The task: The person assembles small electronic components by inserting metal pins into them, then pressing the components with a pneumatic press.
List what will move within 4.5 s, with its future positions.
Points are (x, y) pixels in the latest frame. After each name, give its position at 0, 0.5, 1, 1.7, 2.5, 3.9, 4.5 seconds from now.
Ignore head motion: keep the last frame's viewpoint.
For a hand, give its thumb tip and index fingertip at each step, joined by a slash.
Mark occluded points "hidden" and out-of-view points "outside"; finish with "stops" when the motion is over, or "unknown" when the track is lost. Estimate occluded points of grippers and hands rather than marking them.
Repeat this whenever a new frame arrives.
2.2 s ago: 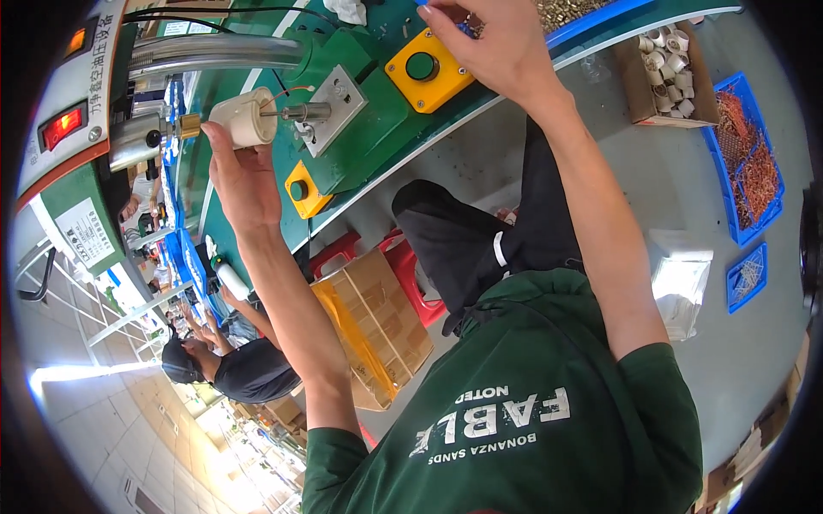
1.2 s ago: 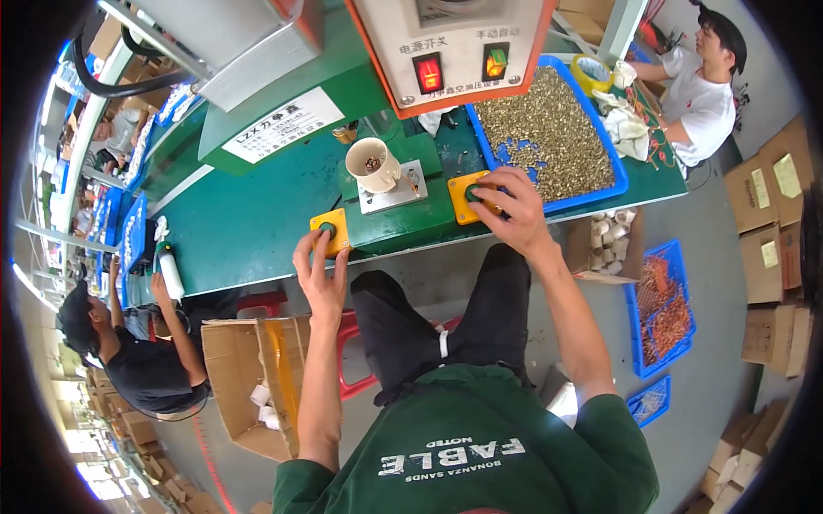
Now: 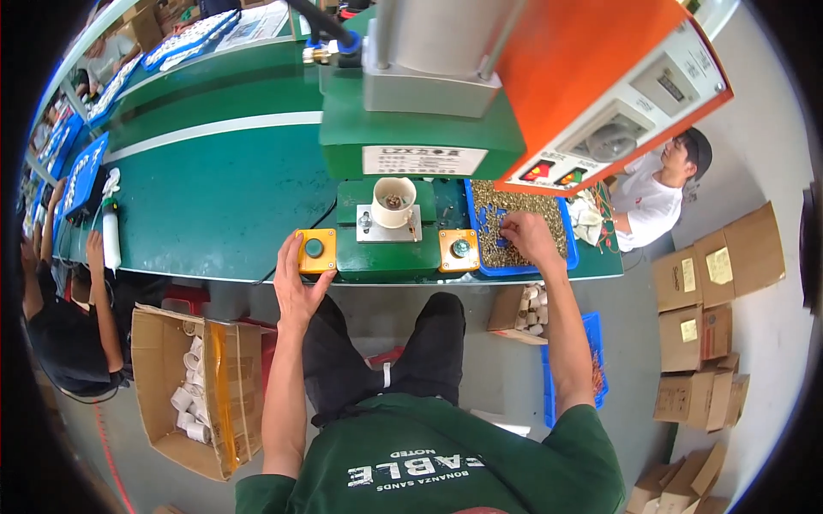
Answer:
white plastic lamp socket with wire: (393, 202) (393, 202) (393, 202) (393, 202) (393, 202) (280, 182) (198, 193)
small brass pin: hidden (493, 204) (415, 186) hidden hidden hidden hidden
left hand: (332, 269)/(299, 235) (337, 269)/(301, 233) (341, 270)/(304, 234) (346, 268)/(320, 238) (347, 268)/(329, 245) (307, 189)/(278, 167) (223, 193)/(191, 182)
right hand: (505, 233)/(508, 229) (495, 207)/(498, 203) (420, 192)/(425, 183) (435, 188)/(440, 182) (479, 248)/(478, 238) (523, 226)/(526, 220) (519, 213)/(535, 201)

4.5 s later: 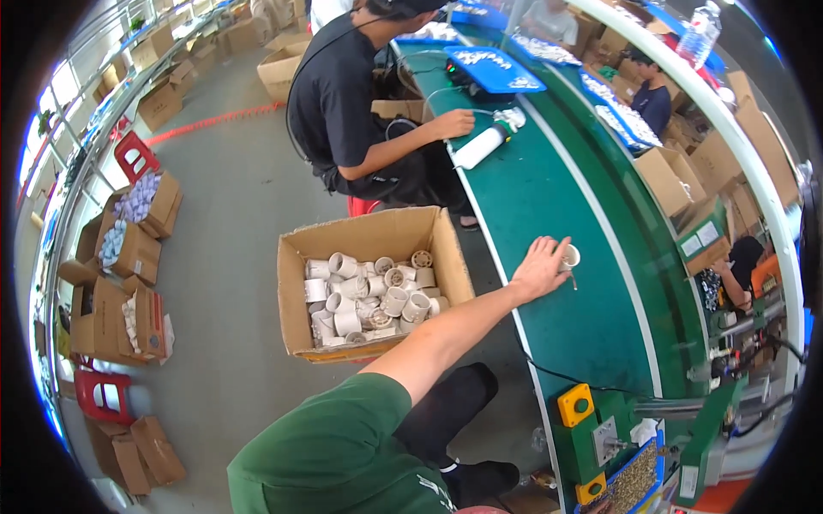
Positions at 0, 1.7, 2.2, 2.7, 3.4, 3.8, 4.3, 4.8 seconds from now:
left hand: (567, 275)/(566, 238) (585, 226)/(555, 239) (592, 231)/(571, 240) (609, 244)/(587, 251) (622, 273)/(600, 279) (627, 284)/(604, 286) (619, 285)/(596, 290) (610, 294)/(589, 299)
right hand: (610, 499)/(621, 502) (599, 502)/(604, 506) stops

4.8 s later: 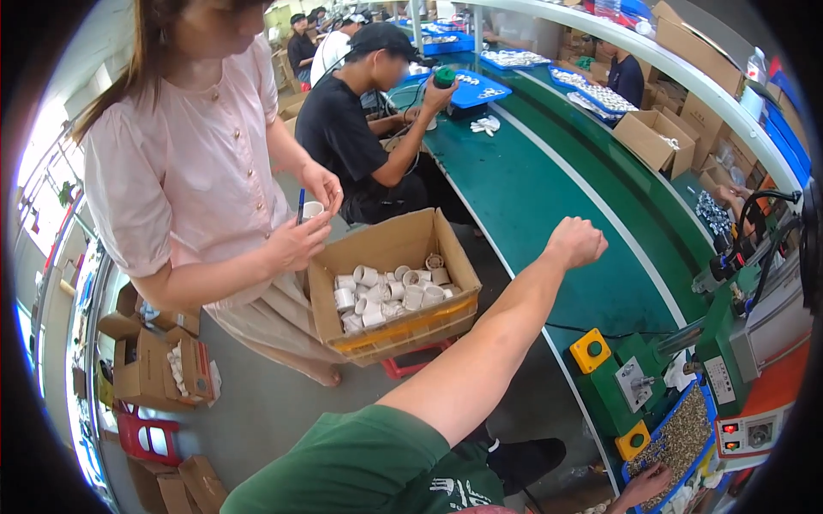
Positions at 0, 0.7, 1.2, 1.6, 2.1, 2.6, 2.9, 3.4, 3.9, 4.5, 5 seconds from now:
white plastic lamp socket with orange wire: (311, 213) (311, 213) (311, 213) (311, 213) (311, 213) (311, 213) (311, 213) (311, 213) (311, 213) (348, 234) (428, 294)
left hand: (599, 240)/(583, 250) (587, 267)/(567, 279) (585, 265)/(566, 277) (576, 261)/(558, 273) (577, 256)/(559, 269) (574, 255)/(557, 269) (576, 253)/(558, 265) (570, 255)/(553, 269) (458, 295)/(451, 312) (346, 235)/(319, 224) (459, 312)/(415, 265)
right hand: (662, 462)/(663, 468) (662, 460)/(660, 466) (662, 461)/(659, 467) (662, 459)/(658, 469) (663, 455)/(679, 458) (660, 456)/(676, 460) (666, 457)/(663, 467) (658, 461)/(674, 465) (663, 455)/(659, 464) stops

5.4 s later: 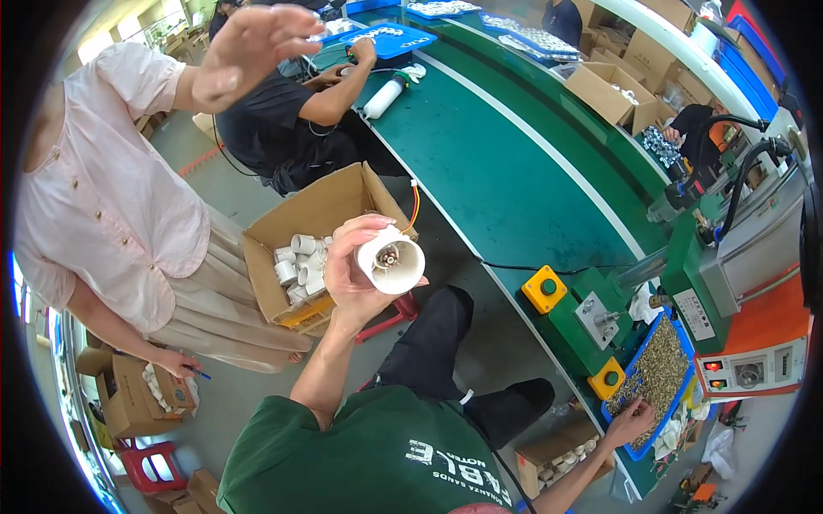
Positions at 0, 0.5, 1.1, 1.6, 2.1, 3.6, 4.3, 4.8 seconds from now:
white plastic lamp socket with orange wire: (390, 261) (508, 238) (628, 303) (627, 288) (624, 277) (621, 314) stops
left hand: (428, 280)/(377, 234) (491, 242)/(483, 216) (617, 271)/(614, 275) (633, 261)/(627, 255) (636, 263)/(632, 252) (606, 354)/(622, 313) (607, 356)/(625, 311) (603, 361)/(623, 308)

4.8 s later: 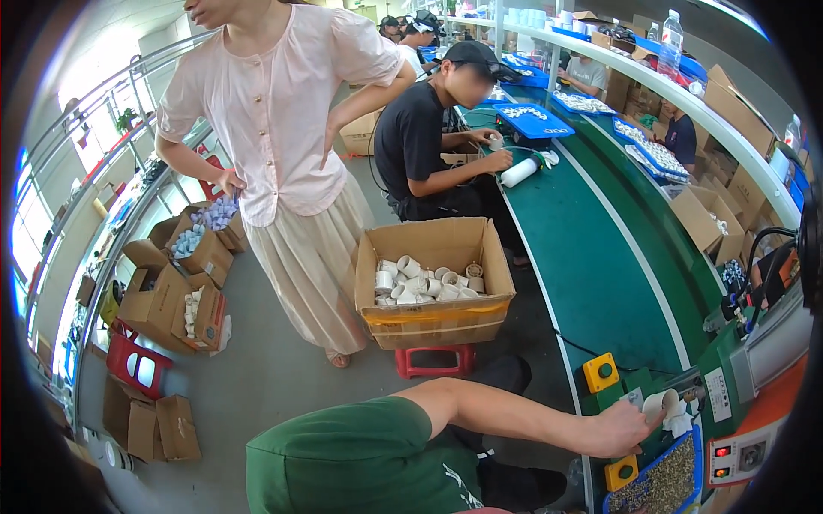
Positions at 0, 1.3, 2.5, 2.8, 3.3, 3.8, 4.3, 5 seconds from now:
small brass pin: hidden (647, 486) (660, 407) stops
left hand: (628, 451)/(663, 404) (621, 444)/(661, 408) (592, 426)/(609, 409) (584, 368)/(592, 357) (589, 354)/(594, 337) (595, 372)/(598, 345) (580, 373)/(582, 347) (575, 374)/(578, 348)
right hand: (643, 506)/(646, 508) (642, 490)/(645, 490) (665, 407)/(669, 407) (661, 406)/(664, 406) (660, 409)/(661, 411) (660, 411)/(663, 411) (659, 407)/(658, 413) (663, 408)/(664, 409)

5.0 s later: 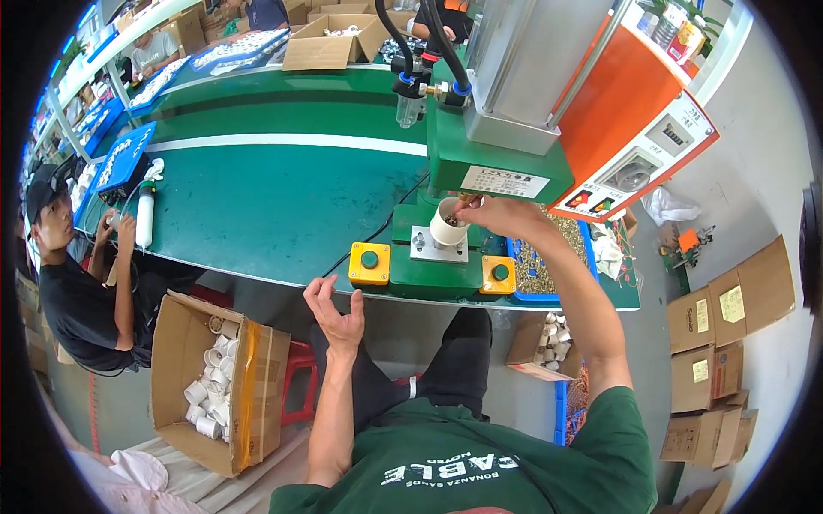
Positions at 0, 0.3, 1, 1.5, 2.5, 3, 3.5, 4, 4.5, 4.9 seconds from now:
white plastic lamp socket with orange wire: (450, 221) (450, 221) (450, 221) (450, 221) (452, 217) (415, 265) (298, 331) hidden hidden hidden
left hand: (359, 290)/(332, 276) (379, 286)/(355, 269) (374, 278)/(366, 264) (373, 280)/(362, 268) (458, 238)/(435, 198) (434, 266)/(395, 238) (355, 303)/(295, 294) (175, 381)/(162, 388) (227, 364)/(212, 356) (252, 380)/(227, 356)
right hand: (459, 216)/(459, 210) (489, 203)/(485, 195) (498, 285)/(505, 272) (516, 277)/(524, 267) (541, 258)/(545, 255) (544, 257)/(546, 253) (549, 255)/(551, 251) (547, 248)/(552, 245) (551, 243)/(557, 242) (554, 249)/(562, 246)

